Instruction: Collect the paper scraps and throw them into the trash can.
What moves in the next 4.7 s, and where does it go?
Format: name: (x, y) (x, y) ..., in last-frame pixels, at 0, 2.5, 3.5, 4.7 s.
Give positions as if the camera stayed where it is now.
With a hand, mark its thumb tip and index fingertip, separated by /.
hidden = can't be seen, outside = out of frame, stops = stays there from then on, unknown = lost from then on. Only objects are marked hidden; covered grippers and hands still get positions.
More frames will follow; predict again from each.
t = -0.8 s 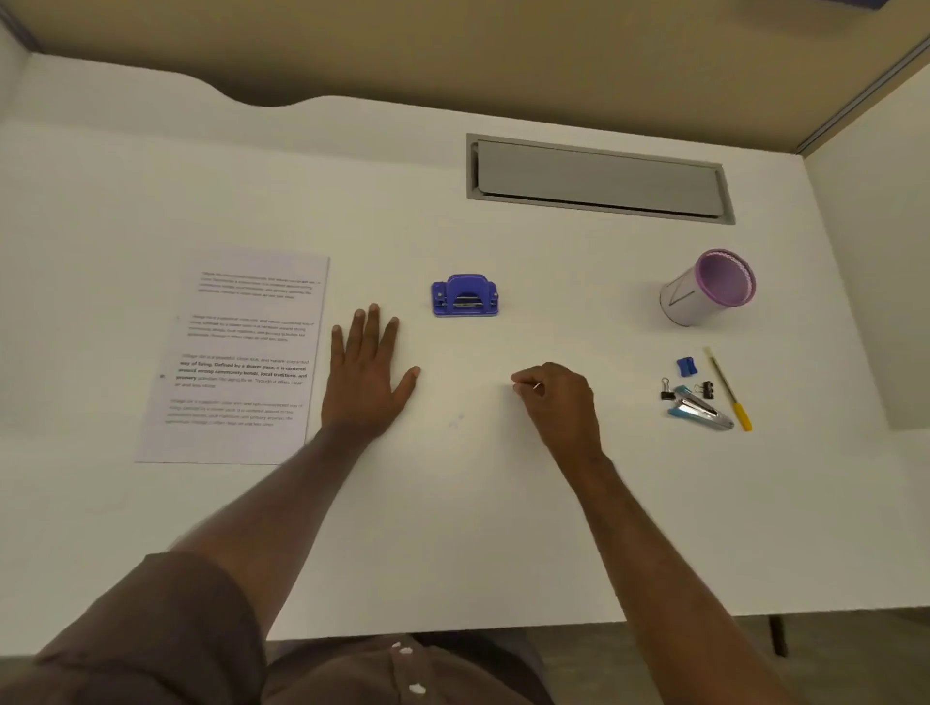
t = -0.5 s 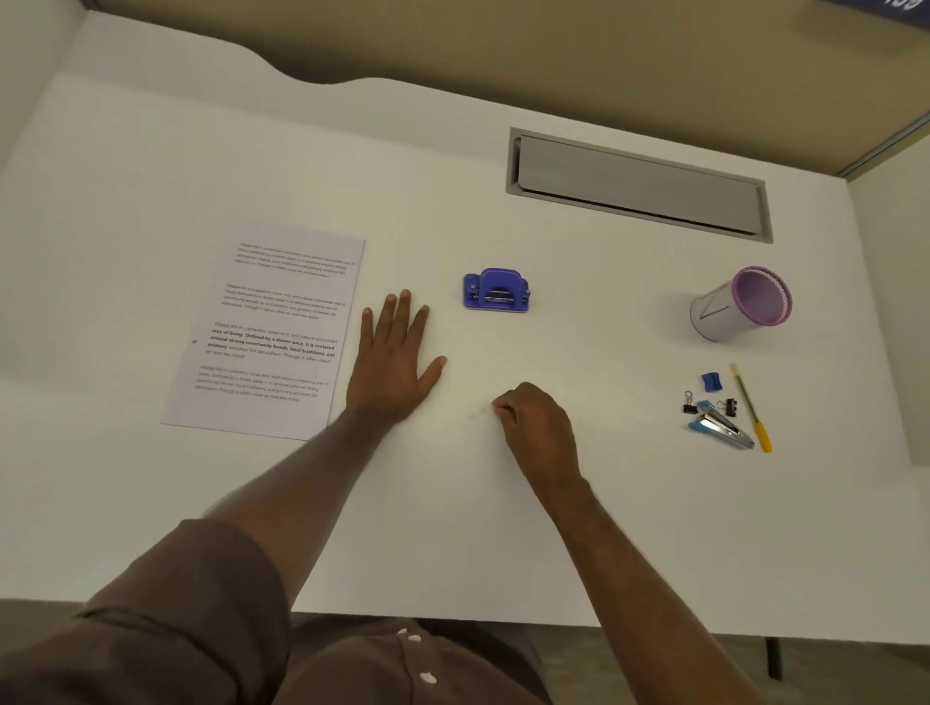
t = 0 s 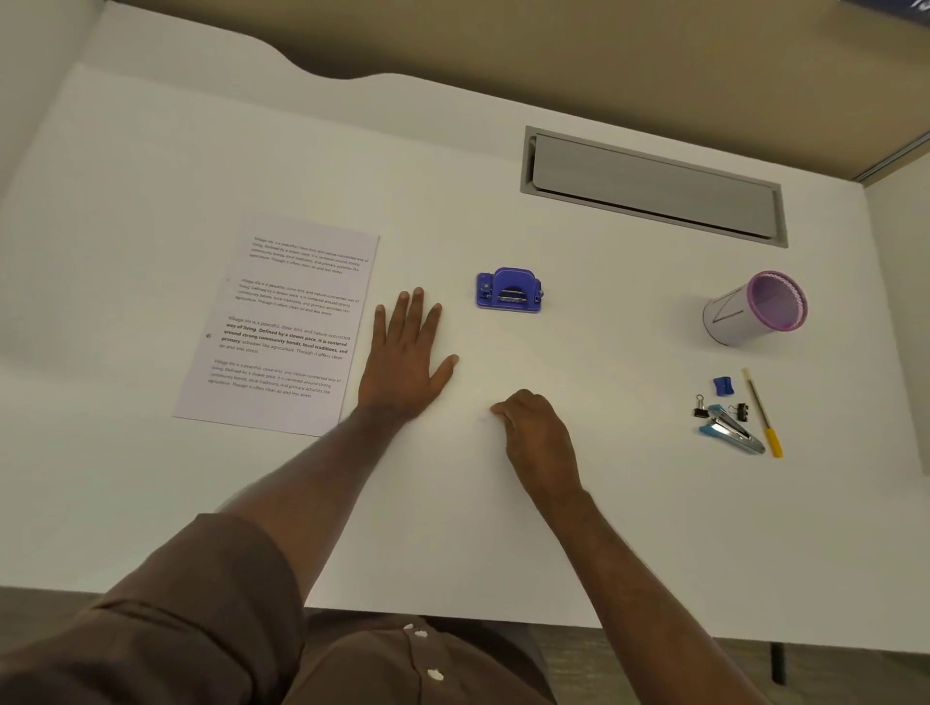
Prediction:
tiny white paper scrap: (493, 411) (800, 297) hidden hidden
right hand: (509, 417)/(500, 417) (810, 297)/(803, 302) (513, 396)/(508, 399) (511, 443)/(506, 433)

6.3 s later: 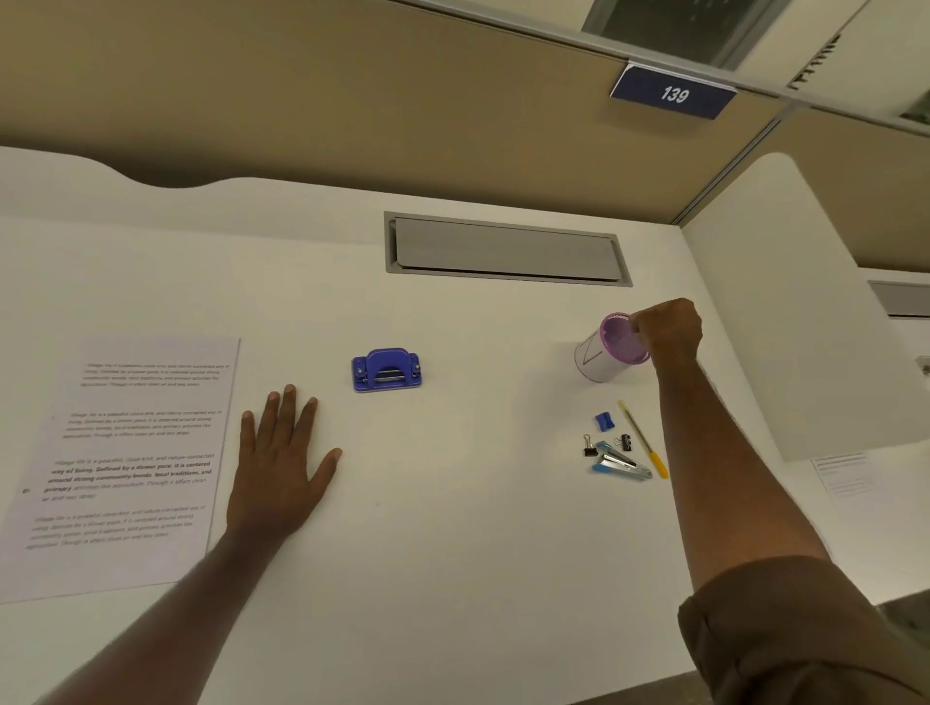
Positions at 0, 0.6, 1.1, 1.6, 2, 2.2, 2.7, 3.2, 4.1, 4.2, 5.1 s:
tiny white paper scrap: (378, 506) (378, 506) (378, 506) (378, 506) (378, 506) (378, 506) (378, 506) (365, 509) (382, 495) (382, 495) (394, 471)
right hand: (632, 323)/(649, 324) (648, 315)/(643, 327) (588, 337)/(586, 341) (393, 490)/(390, 494) (392, 495)/(390, 504) (392, 503)/(392, 508) (415, 474)/(398, 470) (386, 511)/(391, 516) (406, 491)/(391, 491) (405, 491)/(400, 494) (413, 471)/(407, 477)

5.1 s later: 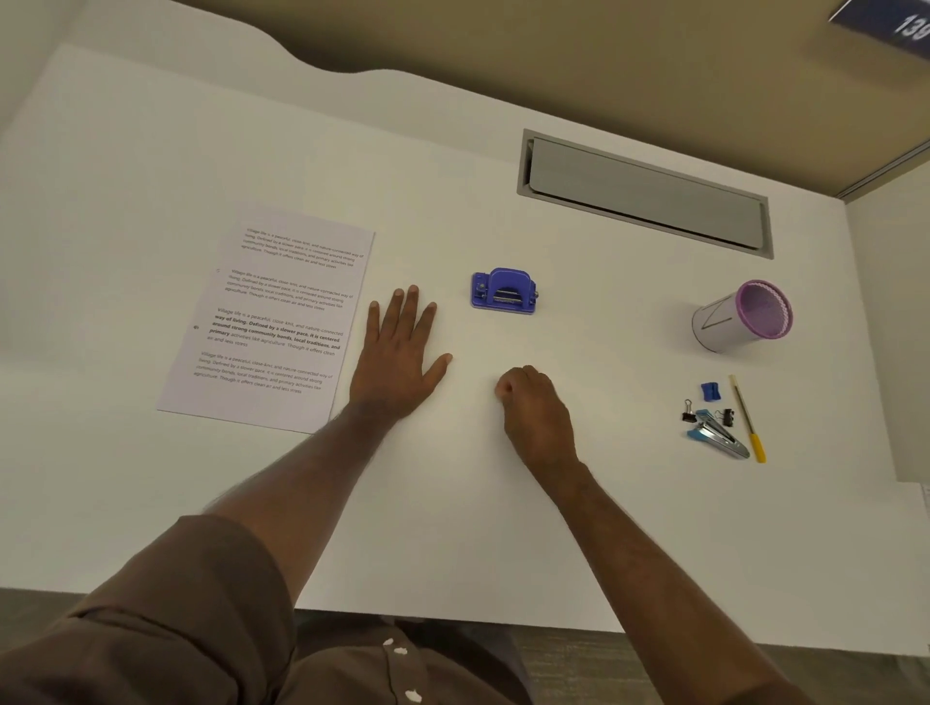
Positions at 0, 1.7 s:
tiny white paper scrap: (500, 387) (792, 296)
right hand: (515, 392)/(508, 396) (794, 283)/(794, 295)

